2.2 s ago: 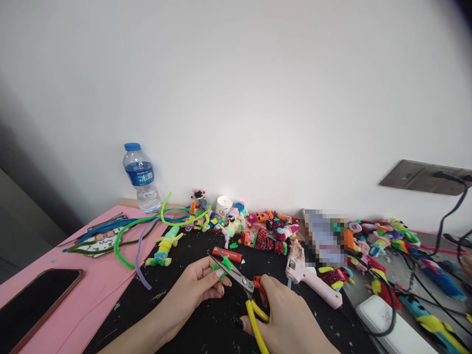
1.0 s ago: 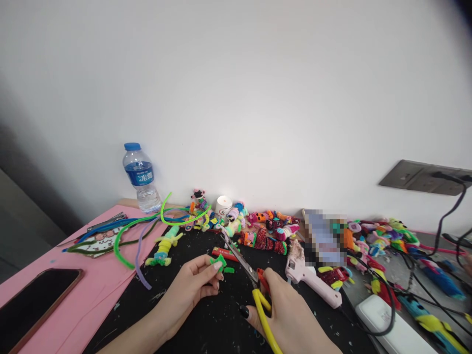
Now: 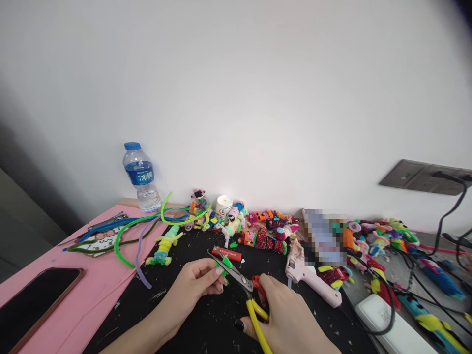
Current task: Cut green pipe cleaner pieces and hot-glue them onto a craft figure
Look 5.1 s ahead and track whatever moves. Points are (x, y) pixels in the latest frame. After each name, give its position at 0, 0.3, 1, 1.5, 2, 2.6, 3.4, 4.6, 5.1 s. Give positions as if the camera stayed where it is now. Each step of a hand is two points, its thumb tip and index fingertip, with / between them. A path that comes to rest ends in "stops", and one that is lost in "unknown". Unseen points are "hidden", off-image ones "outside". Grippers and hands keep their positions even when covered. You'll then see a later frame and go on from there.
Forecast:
short green pipe cleaner piece: (224, 265) (226, 269) (224, 270) (215, 256) (219, 262) (221, 261) (220, 262) (224, 270) (225, 267)
left hand: (226, 267)/(223, 282) (227, 269)/(225, 284) (227, 270)/(224, 287) (219, 257)/(220, 267) (221, 260)/(218, 278) (223, 263)/(223, 279) (222, 265)/(221, 277) (225, 275)/(221, 294) (224, 268)/(223, 287)
right hand: (248, 321)/(260, 302) (246, 324)/(261, 307) (249, 307)/(262, 315) (252, 316)/(257, 290) (247, 322)/(258, 299) (246, 323)/(263, 309) (248, 319)/(267, 312) (246, 332)/(262, 314) (247, 320)/(264, 316)

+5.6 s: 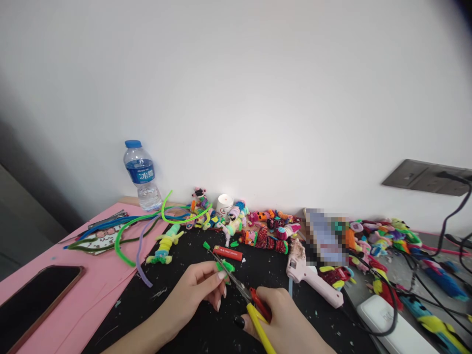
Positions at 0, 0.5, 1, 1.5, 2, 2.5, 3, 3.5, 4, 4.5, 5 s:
scissors with red and yellow handles: (249, 299) (253, 289) (254, 283) (251, 290) (251, 292) (258, 281) (249, 282) (225, 311) stops
short green pipe cleaner piece: (224, 266) (219, 265) (219, 261) (221, 267) (222, 268) (223, 268) (208, 247) (221, 260) (228, 273) (229, 280) (231, 281)
left hand: (229, 270)/(226, 289) (225, 268)/(219, 285) (225, 265)/(220, 286) (224, 270)/(219, 291) (223, 271)/(218, 293) (226, 270)/(219, 292) (209, 252)/(205, 267) (216, 265)/(222, 272) (223, 272)/(232, 280) (225, 281)/(232, 291) (226, 283)/(231, 296)
right hand: (246, 317)/(261, 322) (250, 302)/(266, 312) (256, 308)/(263, 297) (249, 314)/(261, 299) (251, 314)/(265, 306) (257, 293)/(270, 298) (262, 295)/(256, 279) (244, 331)/(232, 301) (248, 289)/(237, 273) (236, 279)/(235, 288) (237, 284)/(240, 297)

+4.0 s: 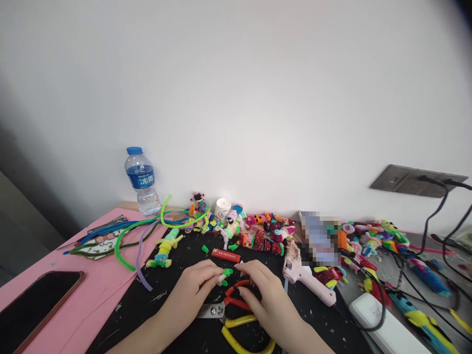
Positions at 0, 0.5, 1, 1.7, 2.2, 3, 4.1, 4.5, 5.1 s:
short green pipe cleaner piece: (226, 273) (228, 280) (230, 281) (228, 281) (229, 279) (228, 274) (222, 261) (225, 268) (217, 259)
small green pipe cleaner snippet: hidden hidden hidden hidden hidden hidden (239, 259) (230, 269) (237, 262)
left hand: (222, 273)/(231, 280) (224, 281)/(230, 290) (226, 283)/(230, 295) (225, 276)/(226, 292) (226, 279)/(232, 290) (225, 277)/(227, 288) (220, 269)/(222, 276) (222, 274)/(226, 282) (216, 264)/(217, 275)
right hand: (246, 288)/(235, 274) (234, 279)/(234, 288) (235, 284)/(239, 296) (238, 282)/(236, 291) (242, 278)/(238, 287) (243, 276)/(238, 281) (246, 266)/(237, 254) (241, 271)/(230, 269) (246, 267)/(237, 263)

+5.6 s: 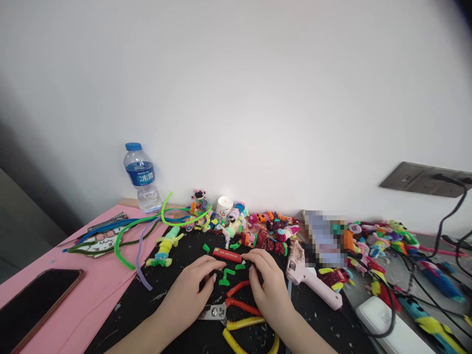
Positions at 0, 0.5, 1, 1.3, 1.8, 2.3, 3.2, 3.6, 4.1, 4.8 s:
short green pipe cleaner piece: (226, 272) (228, 275) (233, 278) (222, 275) (229, 272) (225, 276) (227, 291) (226, 288) (230, 287) (231, 291)
left hand: (215, 274)/(230, 266) (223, 283)/(233, 286) (224, 284)/(239, 281) (220, 276)/(232, 275) (220, 278)/(231, 271) (221, 279)/(235, 268) (221, 291)/(222, 298) (223, 288)/(225, 295) (226, 285)/(232, 296) (228, 287)/(229, 304)
right hand: (254, 267)/(241, 259) (240, 278)/(232, 278) (246, 272)/(238, 274) (249, 270)/(240, 267) (245, 267)/(236, 267) (241, 272)/(232, 271) (235, 302)/(229, 300) (233, 289)/(230, 294) (238, 283)/(234, 288) (239, 286)/(237, 286)

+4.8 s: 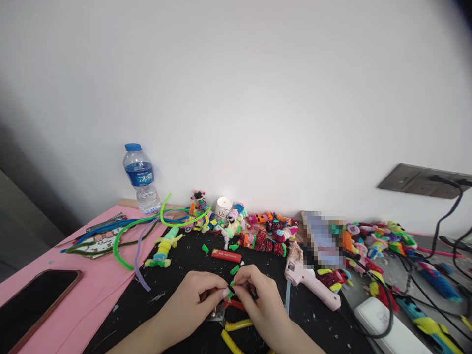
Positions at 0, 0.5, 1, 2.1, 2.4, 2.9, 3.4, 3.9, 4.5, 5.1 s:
pink hot glue gun: (301, 273) (301, 273) (301, 273) (296, 267) (303, 262) (298, 274) (269, 294) stops
short green pipe cleaner piece: (230, 291) (227, 281) (230, 273) (223, 265) (221, 263) (223, 264) (227, 270) (228, 271) stops
left hand: (227, 288)/(228, 304) (223, 282)/(226, 295) (225, 276)/(229, 286) (220, 272)/(220, 287) (218, 270)/(220, 283) (219, 271)/(221, 284) (220, 277)/(226, 288) (221, 279)/(228, 290) stops
right hand: (238, 287)/(236, 287) (234, 288)/(233, 295) (240, 280)/(234, 283) (311, 282)/(306, 264) (310, 272)/(311, 259) (287, 280)/(284, 274) (265, 306)/(268, 313) (267, 307)/(268, 313) (268, 307)/(268, 314) (266, 307)/(265, 311)

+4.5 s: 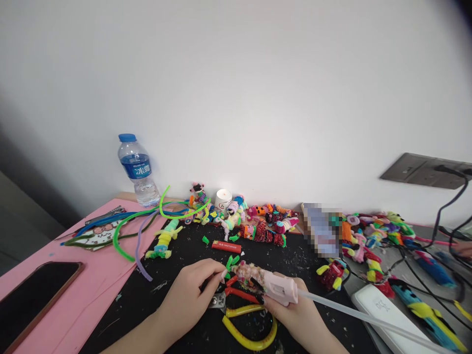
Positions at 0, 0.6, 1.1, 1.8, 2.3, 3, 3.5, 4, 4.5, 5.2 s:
pink hot glue gun: (271, 285) (271, 285) (271, 285) (272, 284) (272, 284) (273, 283) (273, 283) (290, 265) (287, 262) (279, 273)
right hand: (268, 295)/(268, 302) (267, 295)/(265, 299) (268, 294)/(265, 298) (266, 295)/(261, 293) (266, 294)/(264, 293) (267, 294)/(265, 298) (266, 294)/(264, 298) (272, 278)/(274, 275) (270, 279)/(272, 277) (268, 292)/(270, 270)

